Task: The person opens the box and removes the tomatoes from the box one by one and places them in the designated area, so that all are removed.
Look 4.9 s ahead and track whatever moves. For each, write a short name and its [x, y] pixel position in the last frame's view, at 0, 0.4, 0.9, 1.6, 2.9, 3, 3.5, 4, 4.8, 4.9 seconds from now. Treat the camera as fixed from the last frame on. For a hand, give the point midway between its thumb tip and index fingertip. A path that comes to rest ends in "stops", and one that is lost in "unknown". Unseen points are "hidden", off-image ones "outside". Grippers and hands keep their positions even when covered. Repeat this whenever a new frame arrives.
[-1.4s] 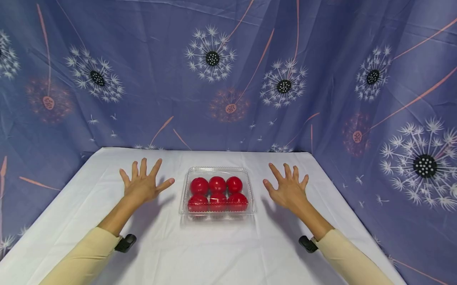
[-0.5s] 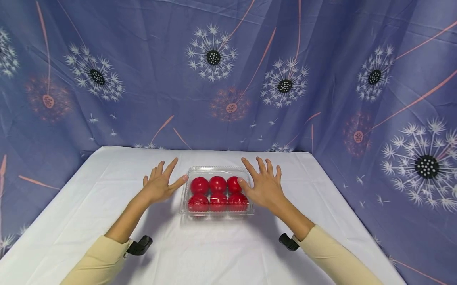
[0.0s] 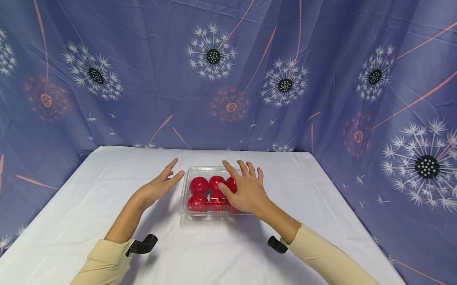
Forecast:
left hand: [178, 165] [177, 171] [178, 178] [180, 183] [182, 184] stops
right hand: [221, 174] [206, 178] [190, 185] [186, 193] [185, 201] stops

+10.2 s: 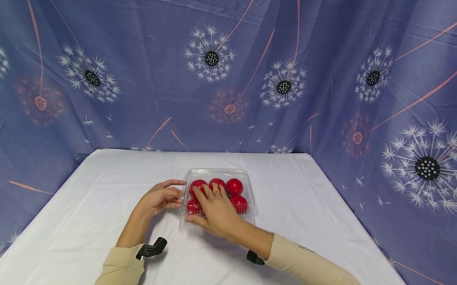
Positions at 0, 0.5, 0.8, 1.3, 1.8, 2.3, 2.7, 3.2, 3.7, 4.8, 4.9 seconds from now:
right hand: [189, 205] [195, 205] [203, 200] [219, 197] [231, 195] [234, 198] [240, 198] [246, 186] [249, 183] [252, 155] [253, 153]

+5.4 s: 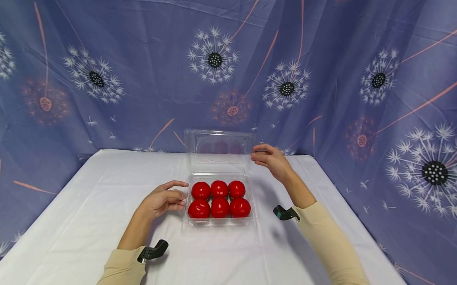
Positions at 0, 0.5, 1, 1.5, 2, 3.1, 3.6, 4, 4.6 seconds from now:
right hand: [253, 153] [252, 156] [252, 156] [249, 156] [249, 159] [247, 167] [248, 166] [252, 162] [238, 159]

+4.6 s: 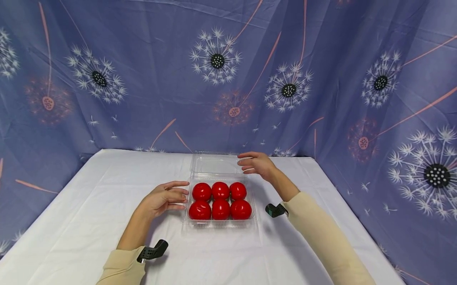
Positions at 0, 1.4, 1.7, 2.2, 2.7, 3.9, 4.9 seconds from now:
right hand: [239, 160] [199, 180] [198, 182] [199, 186] [199, 190] [200, 193] [201, 194]

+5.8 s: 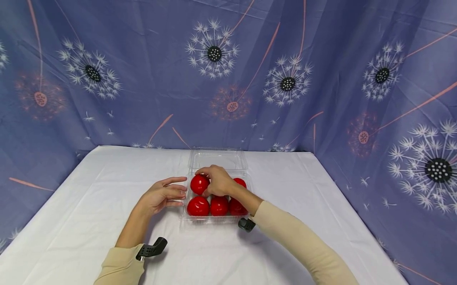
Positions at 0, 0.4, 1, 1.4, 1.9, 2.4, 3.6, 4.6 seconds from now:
red tomato: [199, 184] [198, 181] [202, 177] [209, 172] [218, 170] [228, 169] [249, 169] [258, 171]
right hand: [198, 186] [196, 182] [200, 179] [208, 173] [213, 170] [224, 170] [248, 169] [256, 171]

